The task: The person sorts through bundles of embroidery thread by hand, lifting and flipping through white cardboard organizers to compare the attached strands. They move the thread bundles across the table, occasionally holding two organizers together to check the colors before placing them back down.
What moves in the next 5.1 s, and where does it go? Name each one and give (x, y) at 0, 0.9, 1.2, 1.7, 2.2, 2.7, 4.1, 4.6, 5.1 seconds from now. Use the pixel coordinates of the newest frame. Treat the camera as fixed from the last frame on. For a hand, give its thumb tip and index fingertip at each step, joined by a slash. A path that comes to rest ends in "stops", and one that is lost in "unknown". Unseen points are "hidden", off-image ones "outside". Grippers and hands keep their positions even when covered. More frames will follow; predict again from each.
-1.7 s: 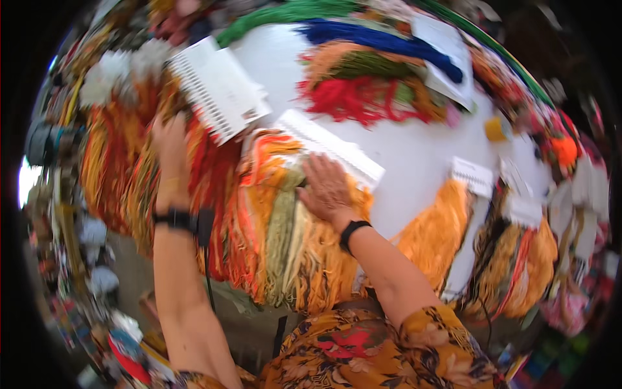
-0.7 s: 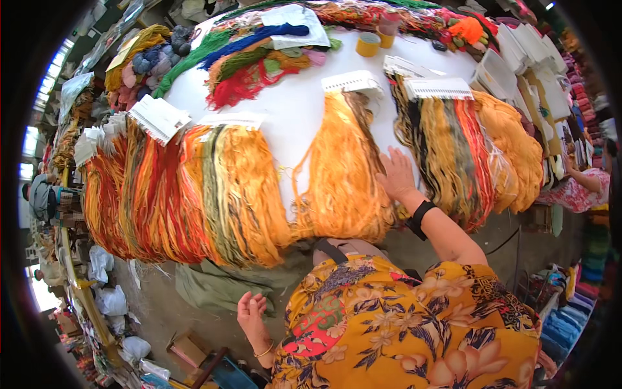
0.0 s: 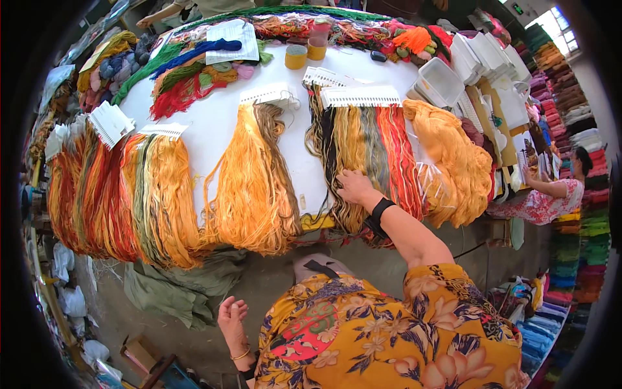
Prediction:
long white card with gold, grey and red threads: (361, 97) (361, 100) (362, 98) (364, 106) (314, 179) (208, 324) (158, 334) (165, 288) (171, 294)
short white card with orange and brown threads: (265, 95) (265, 95) (265, 95) (265, 95) (265, 95) (265, 95) (256, 99) (254, 103) (251, 95)
left hand: (234, 304)/(233, 298) (268, 244)/(267, 242) (274, 239)/(272, 237) (266, 244)/(264, 240) (259, 255)/(263, 248) (194, 333)/(188, 318) (132, 333)/(126, 320) (146, 287)/(147, 271) (152, 294)/(154, 280)
right hand: (340, 193)/(342, 183) (362, 112)/(356, 88) (365, 107)/(363, 101) (372, 109)/(370, 101) (344, 189)/(344, 187) (283, 300)/(268, 300) (266, 102)/(262, 84) (268, 111)/(271, 108) (264, 97)/(262, 95)

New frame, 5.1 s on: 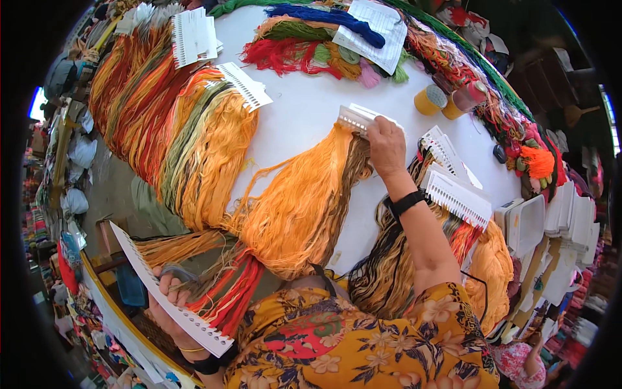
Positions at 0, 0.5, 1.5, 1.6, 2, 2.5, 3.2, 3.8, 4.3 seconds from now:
long white card with gold, grey and red threads: (167, 294) (232, 247) (92, 347) (87, 340) (118, 200) (177, 155) (187, 167) (190, 170) (188, 172)
short white card with orange and brown threads: (362, 121) (249, 215) (146, 207) (144, 207) (122, 205) (185, 150) (196, 168) stops
long white card with orange and olive threads: (244, 86) (244, 86) (244, 86) (255, 81) (253, 77) (195, 133) (205, 149) stops
long white card with coral, olive and orange threads: hidden hidden hidden hidden hidden (202, 87) (228, 84) (228, 80) (196, 95)
left hand: (149, 279)/(156, 271) (205, 240)/(227, 223) (80, 281)/(80, 266) (76, 277)/(75, 262) (100, 187)/(103, 174) (165, 151)/(170, 140) (175, 164)/(180, 153) stops
right hand: (374, 134)/(373, 130) (271, 212)/(263, 199) (223, 131)/(233, 117) (249, 111)/(263, 103) (259, 99)/(264, 102) (216, 149)/(217, 151) (253, 107)/(270, 92) (252, 106)/(267, 97) (228, 100)/(233, 102)

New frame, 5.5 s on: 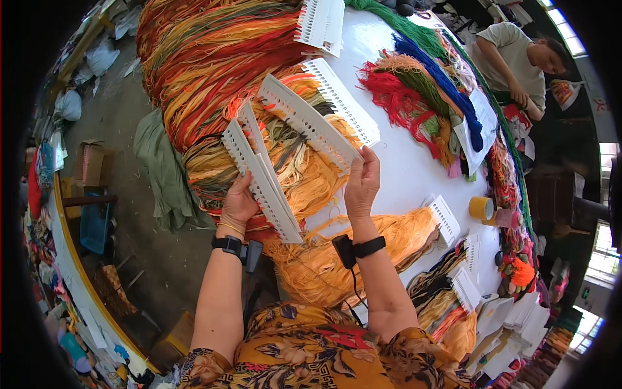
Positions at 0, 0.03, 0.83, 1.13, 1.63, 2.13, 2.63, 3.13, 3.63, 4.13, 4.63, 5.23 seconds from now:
long white card with gold, grey and red threads: (260, 183) (260, 184) (259, 182) (260, 182) (265, 190) (273, 207) (134, 245) hidden outside (313, 2) (333, 10) (333, 10)
short white card with orange and brown threads: (277, 193) (276, 194) (278, 190) (282, 191) (291, 200) (296, 213) hidden hidden hidden hidden hidden hidden
long white card with orange and olive threads: (259, 146) (258, 147) (259, 148) (267, 154) (274, 164) (280, 181) hidden hidden hidden hidden hidden hidden
long white card with coral, olive and orange threads: (309, 122) (308, 122) (291, 137) (287, 121) (287, 155) (286, 174) hidden hidden hidden hidden hidden hidden
long white card with orange, cream and green threads: (340, 102) (340, 102) (312, 112) (321, 118) (321, 118) (321, 118) (321, 118) (307, 114) stops
left hand: (245, 172)/(254, 163) (247, 173)/(254, 164) (245, 171)/(257, 163) (249, 171)/(259, 161) (255, 179)/(264, 165) (260, 186)/(268, 173) (114, 226)/(131, 200) unknown
right hand: (351, 159)/(363, 146) (356, 159)/(363, 148) (344, 149)/(350, 138) (314, 166)/(314, 154) (304, 204)/(296, 196) (305, 231)/(297, 222) (315, 198)/(312, 173) (310, 131)/(322, 115) (310, 141)/(327, 119) (302, 145)/(320, 119) (306, 129)/(327, 106) (455, 292)/(468, 278)

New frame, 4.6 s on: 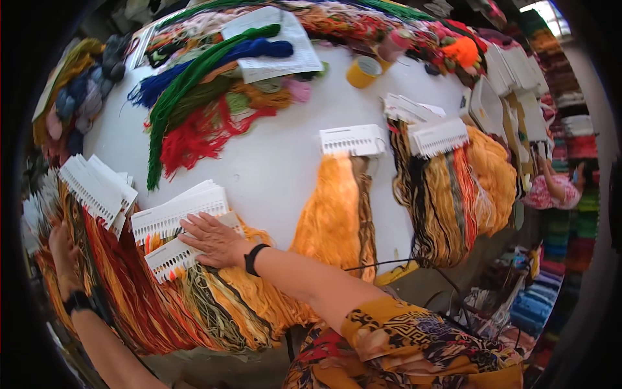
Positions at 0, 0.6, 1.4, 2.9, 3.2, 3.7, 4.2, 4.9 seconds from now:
long white card with black, gold, grey and red threads: (438, 137) (435, 139) (430, 137) (437, 144) (445, 148) (448, 155) (440, 292) (406, 284)
left hand: (63, 221)/(64, 220) (277, 321)/(271, 316) (358, 294)/(349, 287) (358, 314)/(350, 308) (357, 316)/(350, 310) (358, 314)/(351, 308) (424, 310)/(422, 297) (383, 294)/(387, 282)
right hand: (197, 259)/(180, 234) (438, 149)/(432, 127) (431, 152)/(427, 126) (431, 145)/(429, 136) (438, 150)/(437, 143) (456, 154)/(454, 148) (455, 273)/(452, 266) (348, 147)/(350, 123)

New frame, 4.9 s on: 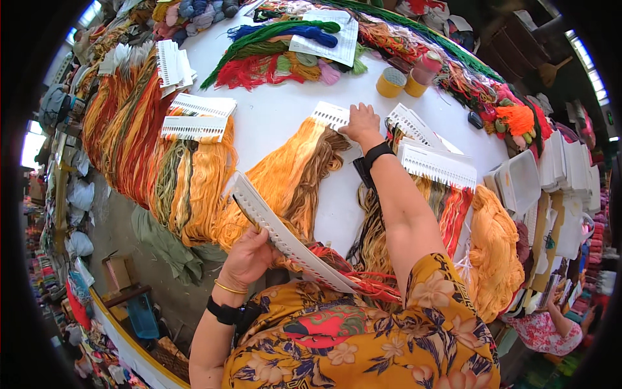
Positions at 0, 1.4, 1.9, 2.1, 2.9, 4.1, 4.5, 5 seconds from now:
long white card with orange, cream and green threads: (193, 127) (193, 127) (193, 127) (193, 127) (193, 127) (187, 127) (180, 120) (182, 121)
long white card with black, gold, grey and red threads: (287, 236) (293, 224) (297, 223) (298, 219) (289, 245) (92, 236) (139, 232) (151, 223)
short white card with orange and brown threads: (335, 117) (330, 118) (324, 125) (327, 151) (272, 200) hidden hidden hidden
left hand: (262, 228)/(273, 222) (269, 215)/(280, 208) (273, 214)/(282, 206) (271, 213)/(281, 203) (272, 225)/(277, 210) (75, 229)/(77, 224) (126, 229)/(127, 222) (138, 219)/(140, 212)
right hand: (341, 129)/(354, 112) (346, 128)/(347, 123) (333, 146)/(332, 135) (335, 167)/(340, 144) (307, 265)/(302, 243) (219, 130)/(219, 109) (212, 116)/(217, 113) (213, 118)/(214, 109)

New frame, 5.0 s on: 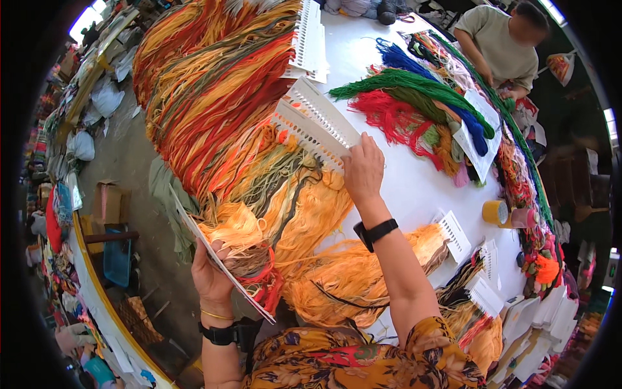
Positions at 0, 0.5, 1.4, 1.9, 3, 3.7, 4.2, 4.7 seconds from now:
long white card with orange, cream and green threads: (309, 136) (277, 181) (235, 265) (231, 333) outside outside outside (228, 379)
long white card with orange and green threads: (326, 115) (284, 162) (238, 246) (230, 323) (217, 388) outside outside (232, 377)
long white card with black, gold, grey and red threads: (220, 258) (243, 247) (236, 284) (230, 360) outside outside outside outside
short white card with orange and brown threads: hidden (246, 236) (250, 277) (251, 358) hidden hidden hidden hidden
left hand: (198, 240)/(207, 237) (216, 239)/(227, 227) (208, 279)/(217, 263) (208, 336)/(212, 318) outside/(182, 386) outside outside (182, 378)/(180, 367)
right hand: (347, 157)/(355, 149) (319, 202)/(327, 202) (306, 289)/(315, 293) (300, 381)/(301, 386) outside outside outside outside

